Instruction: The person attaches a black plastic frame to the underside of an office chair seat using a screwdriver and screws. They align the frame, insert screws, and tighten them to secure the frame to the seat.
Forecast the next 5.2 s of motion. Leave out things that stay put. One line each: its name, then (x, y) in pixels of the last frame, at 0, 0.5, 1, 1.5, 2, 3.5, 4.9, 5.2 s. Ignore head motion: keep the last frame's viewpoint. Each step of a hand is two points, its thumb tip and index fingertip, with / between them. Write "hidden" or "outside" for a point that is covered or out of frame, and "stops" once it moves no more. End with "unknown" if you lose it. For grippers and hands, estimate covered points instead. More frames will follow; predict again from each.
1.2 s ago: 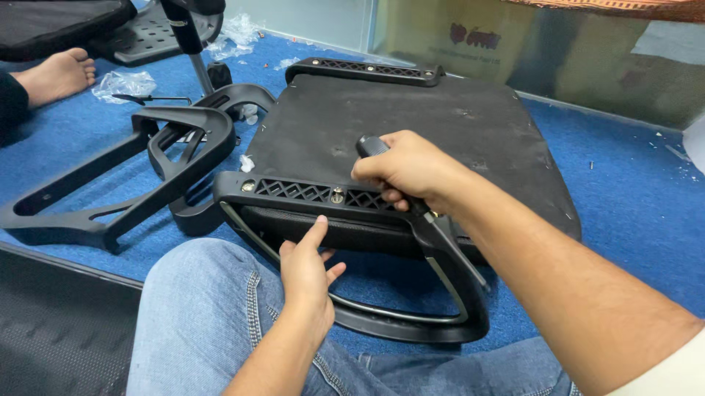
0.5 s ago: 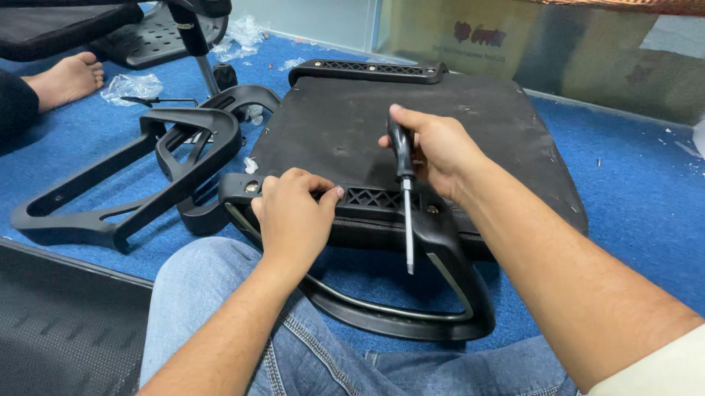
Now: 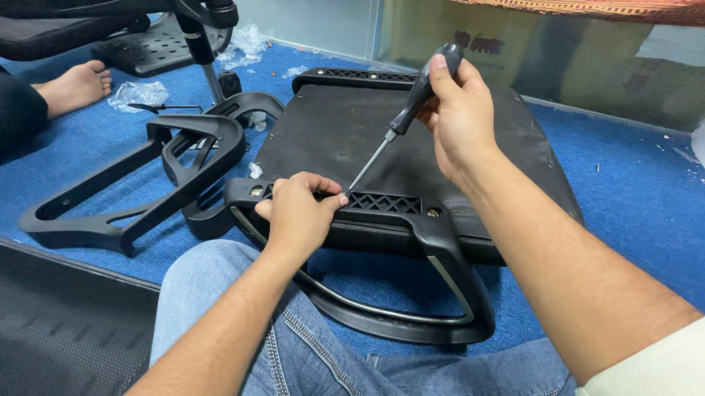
black-handled screwdriver: (400, 124) (385, 118) (382, 118) (377, 120) (360, 123) (390, 139) (365, 117) (366, 120)
left hand: (344, 199)/(335, 194) (342, 197)/(334, 195) (343, 198)/(337, 197) (342, 199)/(336, 195) (330, 232)/(302, 243) (340, 199)/(340, 211) (332, 200)/(333, 208) (333, 201)/(333, 211)
right hand: (438, 57)/(430, 66) (417, 49)/(412, 46) (410, 53)/(406, 34) (379, 70)/(400, 16) (365, 106)/(360, 57) (409, 141)/(392, 107) (361, 88)/(386, 76) (398, 102)/(378, 76)

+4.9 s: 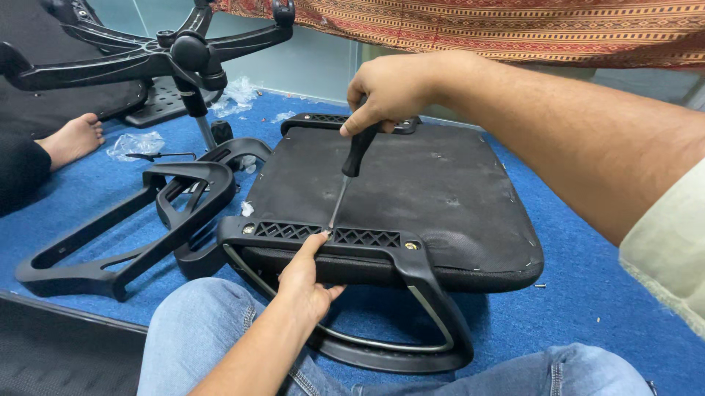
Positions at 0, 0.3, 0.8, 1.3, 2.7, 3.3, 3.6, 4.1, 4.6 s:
black-handled screwdriver: (354, 161) (354, 164) (348, 164) (339, 158) (353, 160) (357, 160) (362, 162) (348, 163) (351, 163)
right hand: (349, 137)/(370, 126) (381, 149)/(364, 127) (367, 149)/(345, 124) (327, 129)/(353, 118) (344, 124)/(347, 114) (369, 140)/(366, 125) (361, 127)/(401, 134) (344, 133)/(364, 125) (364, 137)/(362, 115)

